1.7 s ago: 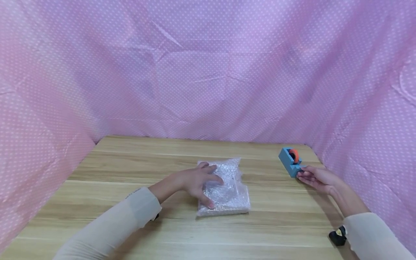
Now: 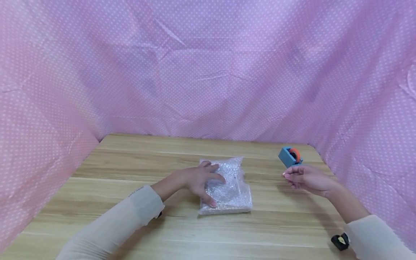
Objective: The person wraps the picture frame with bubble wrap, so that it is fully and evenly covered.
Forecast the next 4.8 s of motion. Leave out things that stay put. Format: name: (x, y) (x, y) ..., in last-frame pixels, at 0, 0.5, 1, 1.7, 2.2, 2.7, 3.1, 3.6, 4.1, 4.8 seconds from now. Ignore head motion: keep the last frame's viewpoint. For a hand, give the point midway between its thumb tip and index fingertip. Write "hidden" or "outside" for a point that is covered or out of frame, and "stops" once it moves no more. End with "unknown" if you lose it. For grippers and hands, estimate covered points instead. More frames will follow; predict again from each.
strip of clear tape: (283, 175) (249, 175) (230, 169) (227, 176) (226, 178) (226, 177) (225, 177) (227, 177) (228, 176) hidden
right hand: (285, 181) (249, 179) (229, 172) (228, 180) (227, 182) (227, 182) (227, 182) (230, 182) (231, 178) (232, 169)

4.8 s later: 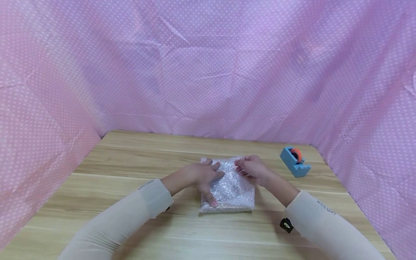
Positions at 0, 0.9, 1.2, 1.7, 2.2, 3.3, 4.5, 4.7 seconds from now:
right hand: (233, 168) (237, 181) (236, 182) (230, 177) (231, 179) (230, 177) (233, 180) (234, 181)

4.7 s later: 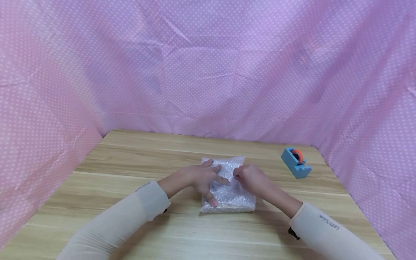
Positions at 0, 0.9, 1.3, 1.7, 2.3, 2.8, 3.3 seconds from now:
right hand: (235, 181) (238, 183) (237, 184) (231, 188) stops

